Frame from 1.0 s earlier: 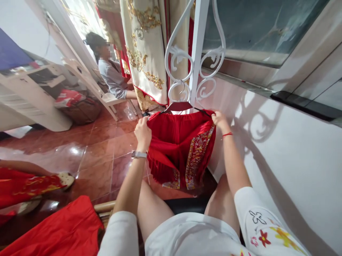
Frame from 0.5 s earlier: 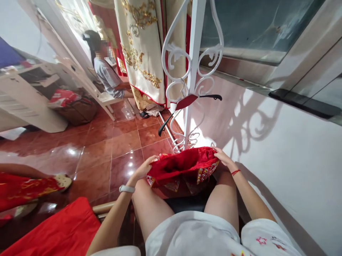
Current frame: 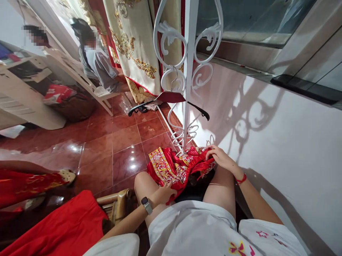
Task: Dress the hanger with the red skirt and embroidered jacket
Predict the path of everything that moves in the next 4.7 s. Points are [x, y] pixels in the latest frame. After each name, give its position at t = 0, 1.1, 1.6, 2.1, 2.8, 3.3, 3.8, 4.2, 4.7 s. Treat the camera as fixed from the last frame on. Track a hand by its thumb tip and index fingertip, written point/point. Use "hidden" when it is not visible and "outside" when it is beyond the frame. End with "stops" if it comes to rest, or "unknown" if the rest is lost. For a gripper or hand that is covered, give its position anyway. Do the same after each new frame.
red embroidered skirt: [179, 169] [179, 160] [173, 148] [178, 147] [183, 143] [180, 141] stops
right hand: [214, 156]/[206, 160] [213, 143]/[205, 140] [212, 119]/[207, 109] [212, 118]/[206, 105] [222, 111]/[216, 109] unknown

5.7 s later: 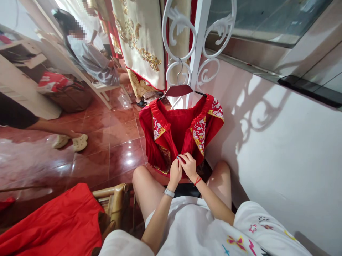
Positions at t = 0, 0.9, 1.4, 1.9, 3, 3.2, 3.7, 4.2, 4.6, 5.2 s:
left hand: [180, 161]/[183, 161] [174, 162]/[178, 163] [143, 97]/[143, 97] [148, 101]/[146, 102] unknown
right hand: [180, 158]/[177, 158] [183, 120]/[181, 123] [211, 102]/[209, 99] [215, 90]/[213, 92] [184, 121]/[184, 121] [184, 121]/[185, 121] [188, 129]/[189, 135] [182, 102]/[177, 108] [179, 117]/[175, 121] [182, 120]/[187, 125]

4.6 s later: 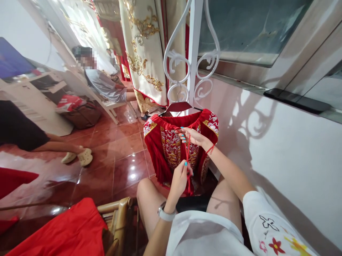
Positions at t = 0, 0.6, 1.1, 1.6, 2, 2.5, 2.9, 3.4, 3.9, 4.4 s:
left hand: [187, 162]/[188, 171] [179, 130]/[183, 125] [187, 124]/[190, 125] [168, 113]/[172, 114] [121, 132]/[119, 130] [136, 154]/[134, 151] [180, 129]/[178, 128] [176, 124]/[169, 129] [176, 134]/[178, 132] [182, 125]/[184, 119]
right hand: [180, 129]/[176, 133] [183, 131]/[187, 136] [186, 127]/[187, 132] [189, 130]/[187, 133] [189, 133]/[191, 134] [191, 125]/[188, 123] [192, 125]/[189, 124] [194, 120]/[191, 117] [198, 126]/[195, 128] [180, 123]/[181, 126]

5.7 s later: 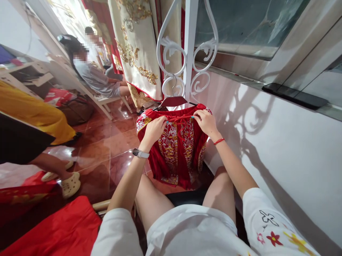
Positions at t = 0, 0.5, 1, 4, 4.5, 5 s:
red embroidered skirt: [175, 148] [175, 146] [175, 145] [181, 131] [175, 143] [176, 145]
red and gold embroidered jacket: [61, 230] [61, 230] [61, 230] hidden hidden [117, 120]
left hand: [170, 124]/[168, 124] [149, 117]/[151, 114] [148, 108]/[150, 112] unknown
right hand: [190, 116]/[191, 119] [201, 110]/[201, 107] [202, 103]/[199, 103] [184, 153]/[188, 129] [198, 113]/[194, 107] [198, 117]/[193, 110]

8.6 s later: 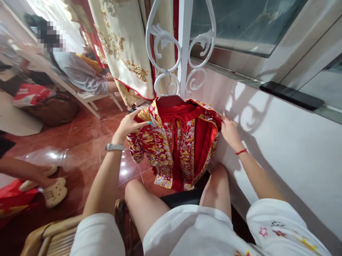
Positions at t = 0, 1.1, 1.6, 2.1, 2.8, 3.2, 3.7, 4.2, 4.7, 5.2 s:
red and gold embroidered jacket: [171, 142] [172, 139] [169, 135] [171, 133] [171, 135] [171, 136] [171, 135] [172, 134] [172, 137] [170, 136]
right hand: [220, 123]/[212, 114] [185, 142]/[184, 128] [190, 164]/[191, 162] [182, 170]/[183, 168] [182, 178]/[183, 174] [181, 177]/[182, 170] [181, 176]/[182, 170] [182, 174]/[183, 172] [184, 176]/[185, 176] [176, 174]/[181, 175]

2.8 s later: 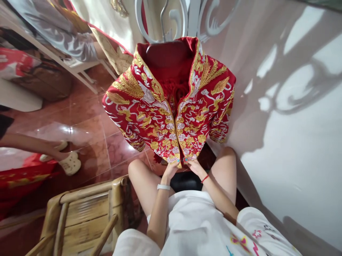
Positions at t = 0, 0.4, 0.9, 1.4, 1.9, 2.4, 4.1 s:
left hand: [180, 162]/[180, 156] [181, 162]/[179, 155] [181, 161]/[180, 154] [182, 161]/[179, 156] [181, 161]/[179, 156] [181, 161]/[178, 157] [161, 133]/[159, 125]
right hand: [185, 162]/[186, 157] [184, 161]/[185, 153] [184, 160]/[185, 153] [185, 157]/[186, 154] [187, 159]/[188, 158] [179, 157]/[184, 159] [203, 114]/[203, 101]

